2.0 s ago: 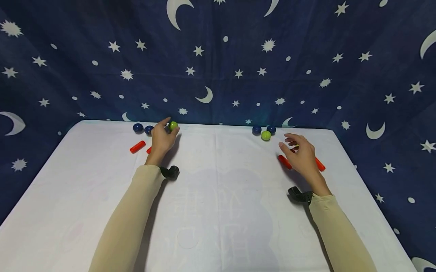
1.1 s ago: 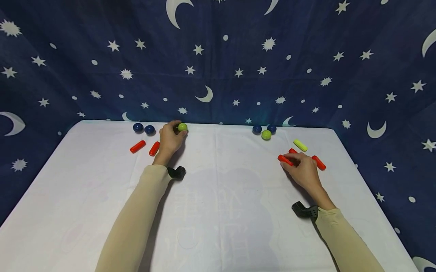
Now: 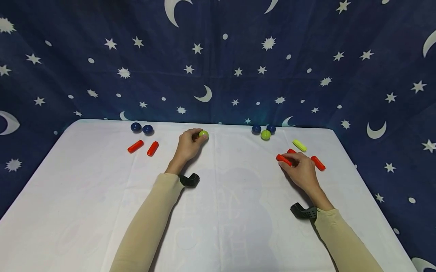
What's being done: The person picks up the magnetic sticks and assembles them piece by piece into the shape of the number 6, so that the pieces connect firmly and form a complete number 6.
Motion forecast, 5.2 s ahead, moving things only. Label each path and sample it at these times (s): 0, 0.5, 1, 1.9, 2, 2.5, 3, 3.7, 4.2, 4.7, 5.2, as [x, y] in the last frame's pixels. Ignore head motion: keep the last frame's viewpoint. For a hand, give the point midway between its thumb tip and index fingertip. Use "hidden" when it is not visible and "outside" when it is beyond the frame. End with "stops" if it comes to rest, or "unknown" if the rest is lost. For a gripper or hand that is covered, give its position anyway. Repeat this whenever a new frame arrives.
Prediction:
red magnetic stick: [284, 160] [261, 143] [224, 134] [216, 135] stops
lime green magnetic ball: [266, 134] [266, 134] [266, 134] [266, 134] [266, 134] [266, 134] [266, 134] [269, 137] [272, 139] [276, 136] [276, 137]
right hand: [284, 159] [259, 142] [224, 134] [215, 134] [215, 134] [216, 134] [222, 131] [253, 126] [273, 125] [276, 133] [274, 135]

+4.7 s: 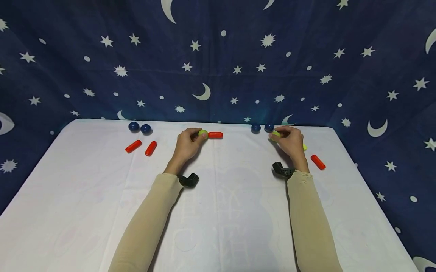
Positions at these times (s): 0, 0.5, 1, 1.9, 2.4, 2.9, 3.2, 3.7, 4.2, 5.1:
lime green magnetic ball: [276, 135] [275, 136] [267, 129] [233, 135] [228, 135] stops
left hand: [204, 132] [205, 132] [205, 132] [205, 132] [205, 132] [205, 132] [204, 132] [204, 132] [204, 131] [184, 126]
right hand: [276, 132] [274, 134] [265, 127] [231, 134] stops

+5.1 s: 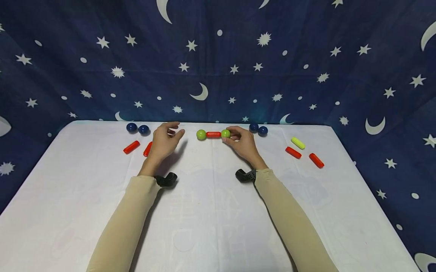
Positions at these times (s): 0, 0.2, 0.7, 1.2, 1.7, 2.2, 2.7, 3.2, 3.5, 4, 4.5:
red magnetic stick: [148, 149] [148, 149] [148, 149] [148, 149] [149, 149] [149, 148] [150, 147] [160, 146] [170, 144] [186, 142] [199, 142]
left hand: [182, 126] [169, 127] [153, 133] [153, 140] [152, 143] [153, 147] [154, 148] [164, 146] [173, 144] [190, 141] [201, 141]

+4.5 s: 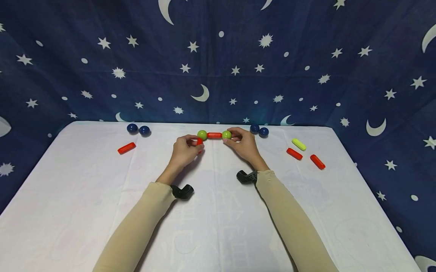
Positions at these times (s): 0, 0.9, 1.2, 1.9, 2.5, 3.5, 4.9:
left hand: [202, 142] [202, 142] [201, 141] [201, 140] [200, 140] [201, 139] [162, 124]

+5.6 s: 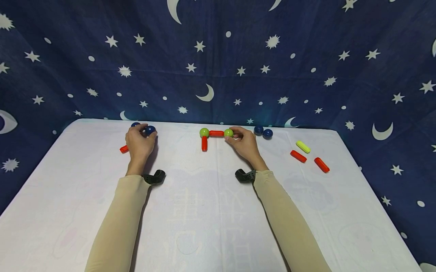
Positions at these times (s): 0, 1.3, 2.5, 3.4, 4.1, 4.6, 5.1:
dark blue magnetic ball: [150, 131] [200, 152] [203, 152] hidden [203, 151] stops
left hand: [150, 128] [201, 154] [203, 154] unknown

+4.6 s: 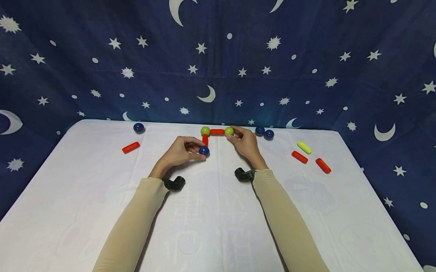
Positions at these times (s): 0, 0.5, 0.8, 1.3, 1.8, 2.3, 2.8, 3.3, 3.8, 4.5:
red magnetic stick: [131, 147] [131, 147] [131, 147] [131, 147] [131, 147] [131, 147] [131, 147] [131, 147] [131, 147] [141, 142]
left hand: [205, 153] [205, 152] [206, 152] [206, 152] [206, 152] [201, 147] [169, 137] [136, 139] [134, 144] [142, 139]

